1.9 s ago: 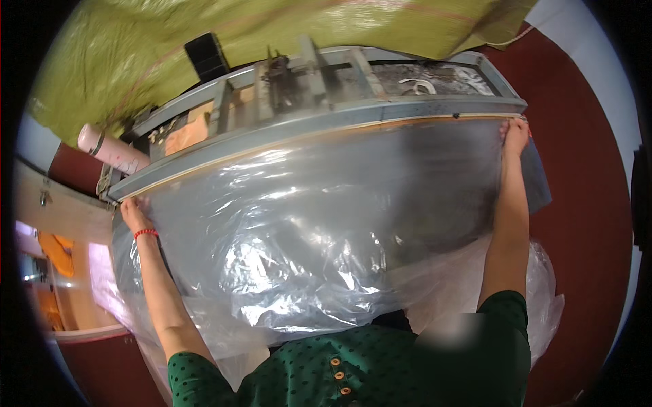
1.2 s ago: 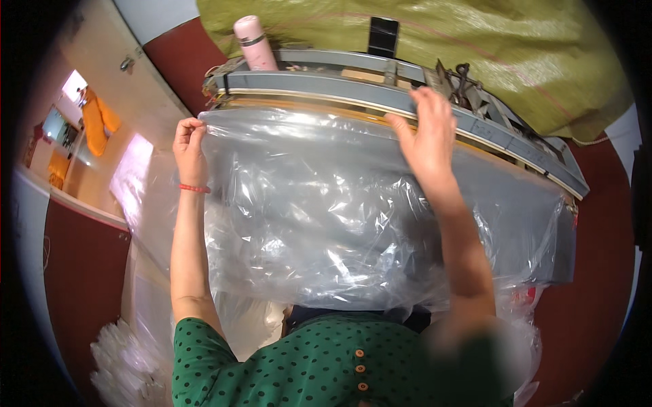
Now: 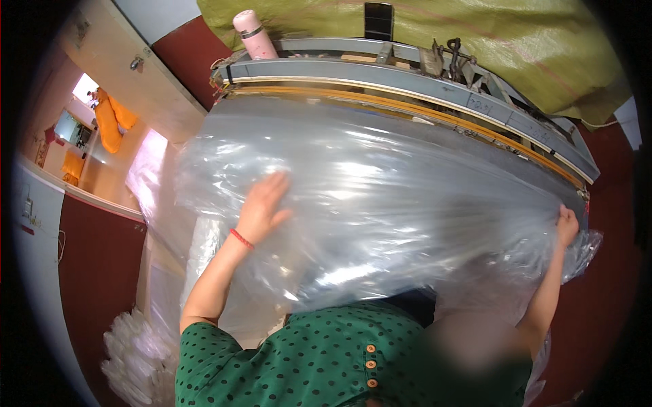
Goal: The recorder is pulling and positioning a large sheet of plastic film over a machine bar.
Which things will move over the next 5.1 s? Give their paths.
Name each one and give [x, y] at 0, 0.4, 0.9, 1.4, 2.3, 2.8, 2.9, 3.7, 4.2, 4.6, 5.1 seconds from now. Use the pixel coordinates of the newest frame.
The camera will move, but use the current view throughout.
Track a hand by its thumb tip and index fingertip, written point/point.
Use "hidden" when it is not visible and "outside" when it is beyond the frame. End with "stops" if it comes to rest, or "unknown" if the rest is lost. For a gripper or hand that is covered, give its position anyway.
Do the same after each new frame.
clear plastic film sheet: [357, 214] [365, 222] [353, 228] [352, 225] [343, 232] [343, 232] [343, 235] [346, 237] [346, 230] [349, 237] [344, 239]
left hand: [292, 210]/[283, 175] [257, 202]/[254, 174] [264, 196]/[264, 185] [194, 200]/[197, 193] [254, 172]/[251, 145] [235, 169]/[227, 154] [232, 165]/[225, 152] [249, 222]/[246, 219] [195, 153]/[194, 155] [250, 219]/[252, 204] [208, 294]/[205, 289]
right hand: [563, 205]/[563, 211] [579, 231]/[579, 237] stops

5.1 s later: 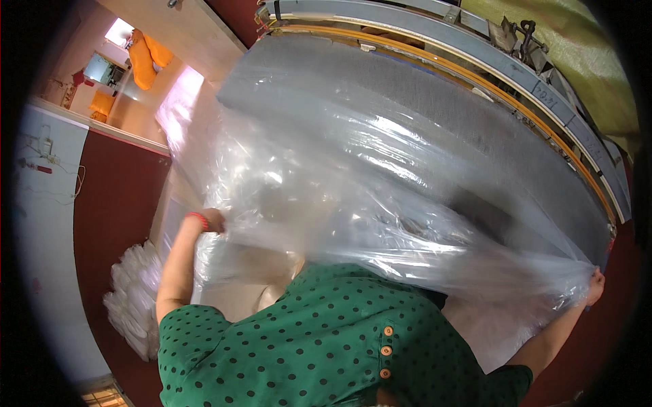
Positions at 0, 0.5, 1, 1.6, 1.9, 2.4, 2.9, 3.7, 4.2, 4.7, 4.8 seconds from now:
clear plastic film sheet: [377, 198] [379, 181] [377, 182] [406, 183] [473, 182] [477, 182] [458, 171] [355, 167] [409, 187] [422, 196] [423, 196]
left hand: [221, 231]/[220, 226] [204, 23]/[196, 15] [303, 104]/[303, 80] [322, 58]/[319, 59] [295, 36]/[297, 41] [292, 30]/[290, 35] [296, 31]/[297, 34] [265, 61]/[251, 42] [317, 243]/[330, 232] [406, 122]/[399, 107] [405, 125]/[401, 111]
right hand: [599, 267]/[599, 273] [599, 270]/[598, 277] [597, 267]/[595, 273] [606, 314]/[602, 308] [612, 248]/[611, 251] [609, 215]/[607, 222] [611, 217]/[612, 218] [364, 79]/[372, 79] [581, 229]/[580, 233] [584, 235]/[583, 238] [584, 235]/[583, 238]

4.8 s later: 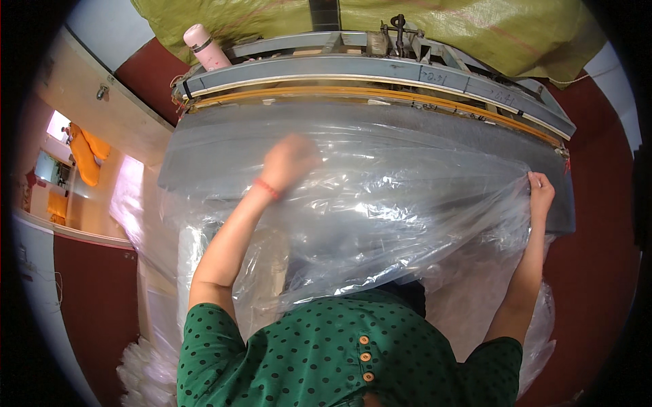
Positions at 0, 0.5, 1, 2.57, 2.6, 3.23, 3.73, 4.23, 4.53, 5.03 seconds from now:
clear plastic film sheet: [357, 214] [362, 213] [358, 211] [368, 186] [368, 187] [382, 213] [343, 224] [323, 190] [322, 206] [402, 193]
left hand: [317, 159]/[310, 149] [316, 127]/[308, 131] [309, 159]/[305, 153] [243, 98]/[247, 100] [240, 98]/[245, 100] [360, 127]/[360, 133] [327, 144]/[323, 136] [214, 203]/[214, 190] [218, 173]/[216, 160] [226, 109]/[219, 113]
right hand: [532, 173]/[533, 176] [536, 174]/[535, 175] [535, 173]/[535, 175] [502, 119]/[505, 122] [501, 119]/[505, 122] [543, 156]/[551, 150] [343, 146]/[334, 144] [558, 164]/[557, 161] [566, 190]/[566, 194] [564, 181]/[563, 178]

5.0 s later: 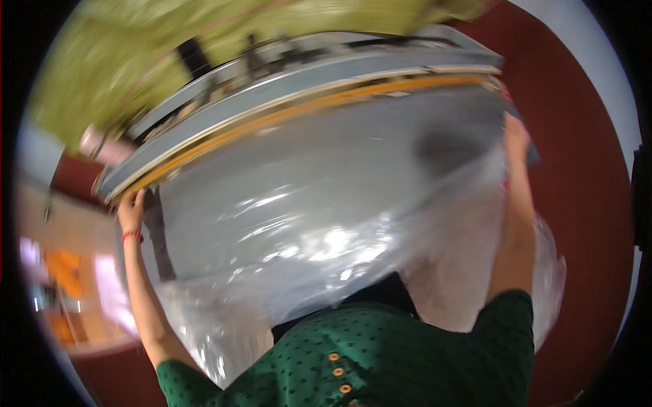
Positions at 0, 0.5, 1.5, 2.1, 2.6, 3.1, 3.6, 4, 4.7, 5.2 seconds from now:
clear plastic film sheet: [331, 214] [402, 215] [262, 255] [279, 246] [279, 246] [316, 211] [313, 202] [286, 218] [303, 233] [315, 233]
left hand: [146, 195]/[143, 199] [486, 181]/[479, 175] [76, 274]/[70, 271] [186, 231]/[179, 212] [179, 195]/[172, 191] [144, 189]/[148, 193] [138, 186]/[141, 190] [133, 203]/[131, 203] [168, 283]/[159, 267] [166, 274]/[177, 256]
right hand: [509, 118]/[507, 116] [509, 121]/[507, 129] [512, 120]/[509, 121] [516, 121]/[514, 122] [545, 136]/[541, 132] [483, 92]/[482, 93] [480, 83]/[483, 86] [389, 58]/[393, 50] [486, 135]/[491, 139] [493, 137]/[500, 145]

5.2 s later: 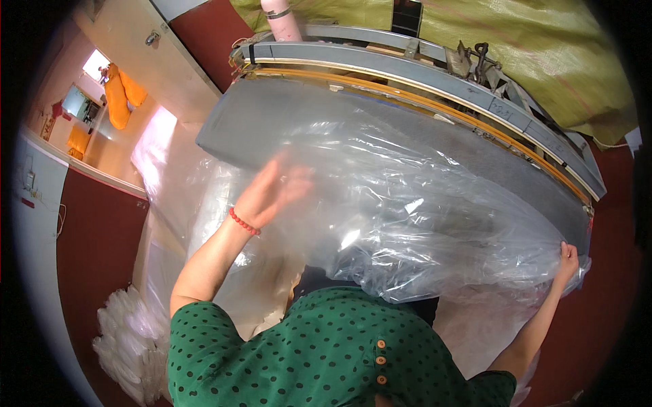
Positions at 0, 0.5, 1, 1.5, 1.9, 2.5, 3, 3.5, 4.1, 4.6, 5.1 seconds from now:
clear plastic film sheet: [392, 219] [396, 209] [396, 211] [414, 203] [420, 197] [412, 199] [415, 219] [417, 219] [378, 206] [369, 185] [385, 168]
clear plastic film sheet: hidden hidden hidden hidden hidden hidden hidden hidden hidden [254, 239] [239, 226]
left hand: [277, 155]/[292, 150] [277, 123]/[273, 104] [327, 119]/[329, 101] [301, 78]/[300, 83] [290, 69]/[289, 75] [286, 107]/[281, 109] [386, 170]/[392, 164] [325, 237]/[331, 233] [264, 127]/[256, 107] [242, 94]/[236, 88] [218, 187]/[219, 185]

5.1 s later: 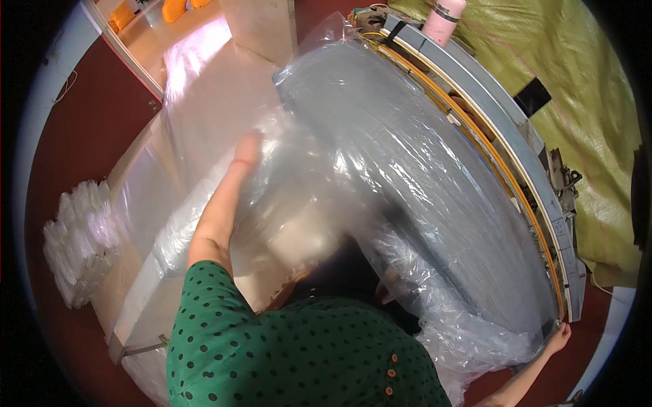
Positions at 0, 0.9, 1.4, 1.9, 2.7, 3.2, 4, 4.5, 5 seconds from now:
clear plastic film sheet: [413, 193] [470, 350] [470, 350] [470, 350] [470, 350] [470, 350] [470, 350] [470, 350] hidden
clear plastic film sheet: [270, 193] [218, 200] [241, 227] [325, 124] [452, 281] [467, 290] [466, 294] [471, 294] [425, 230]
left hand: [258, 137]/[260, 135] [175, 101]/[173, 97] [178, 108]/[188, 90] [148, 228]/[145, 210] [527, 285]/[529, 278] [537, 285]/[531, 285] [490, 259]/[490, 261] [445, 230]/[445, 235] [385, 67]/[394, 51]
right hand: [565, 324]/[567, 325] [279, 250]/[276, 226] [404, 214]/[403, 192] [548, 185]/[547, 179] [505, 328]/[508, 324] [528, 297]/[540, 283] [539, 318]/[536, 320] [540, 335]/[539, 339] [542, 343]/[541, 344]

